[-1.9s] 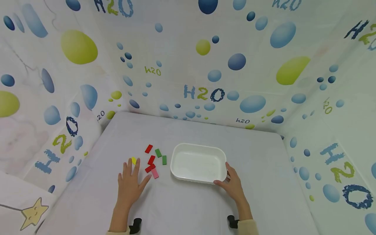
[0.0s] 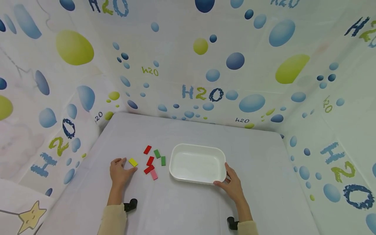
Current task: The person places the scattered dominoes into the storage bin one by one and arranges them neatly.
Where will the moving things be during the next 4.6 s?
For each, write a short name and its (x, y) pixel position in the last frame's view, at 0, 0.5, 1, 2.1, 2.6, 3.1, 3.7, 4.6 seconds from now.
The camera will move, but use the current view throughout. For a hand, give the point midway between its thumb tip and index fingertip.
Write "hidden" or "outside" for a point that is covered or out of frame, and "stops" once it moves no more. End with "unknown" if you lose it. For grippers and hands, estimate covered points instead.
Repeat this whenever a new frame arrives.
yellow domino: (133, 163) (134, 163) (133, 162) (138, 156) (158, 148) (189, 151) (208, 158) (216, 165)
left hand: (125, 163) (130, 163) (128, 162) (133, 155) (155, 148) (185, 150) (205, 158) (212, 165)

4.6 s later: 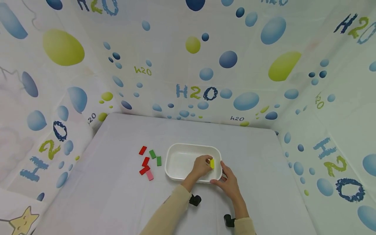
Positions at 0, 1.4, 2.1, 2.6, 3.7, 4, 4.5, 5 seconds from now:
left hand: (207, 164) (206, 164) (202, 152) (162, 131) (137, 148) (138, 149) stops

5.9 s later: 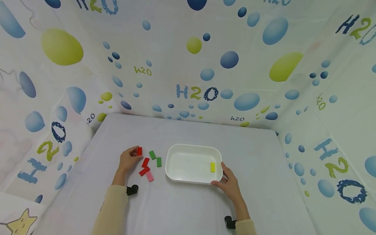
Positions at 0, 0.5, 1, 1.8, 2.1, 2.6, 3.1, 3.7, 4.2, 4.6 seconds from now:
red domino: (139, 151) (139, 151) (139, 149) (158, 139) (171, 142) (189, 149) (202, 155) (206, 162) (208, 165) (208, 166)
left hand: (136, 151) (134, 151) (134, 149) (153, 138) (166, 141) (185, 148) (197, 154) (201, 161) (203, 165) (203, 166)

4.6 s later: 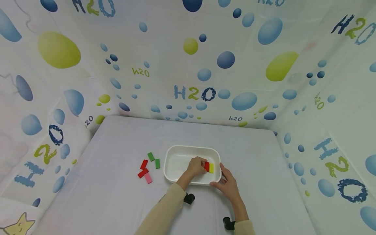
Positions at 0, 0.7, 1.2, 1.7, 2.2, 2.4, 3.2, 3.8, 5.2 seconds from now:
left hand: (202, 167) (202, 167) (202, 163) (197, 159) (167, 159) (152, 162) (141, 178) (142, 181) (142, 178)

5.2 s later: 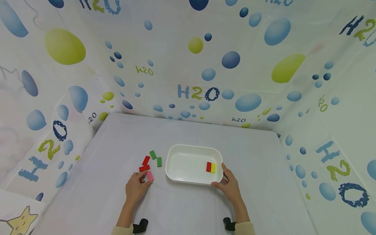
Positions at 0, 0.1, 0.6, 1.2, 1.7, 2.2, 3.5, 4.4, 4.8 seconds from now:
pink domino: (150, 176) (149, 176) (148, 176) (150, 171) (158, 164) (174, 159) (204, 161) (205, 166) (206, 166)
left hand: (144, 176) (144, 176) (143, 176) (145, 171) (153, 164) (169, 158) (199, 160) (199, 164) (200, 165)

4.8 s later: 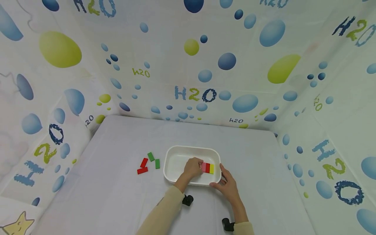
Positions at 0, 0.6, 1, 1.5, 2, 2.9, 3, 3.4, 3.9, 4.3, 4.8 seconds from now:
left hand: (198, 166) (199, 167) (198, 164) (195, 157) (174, 152) (133, 164) (133, 165) (134, 169) stops

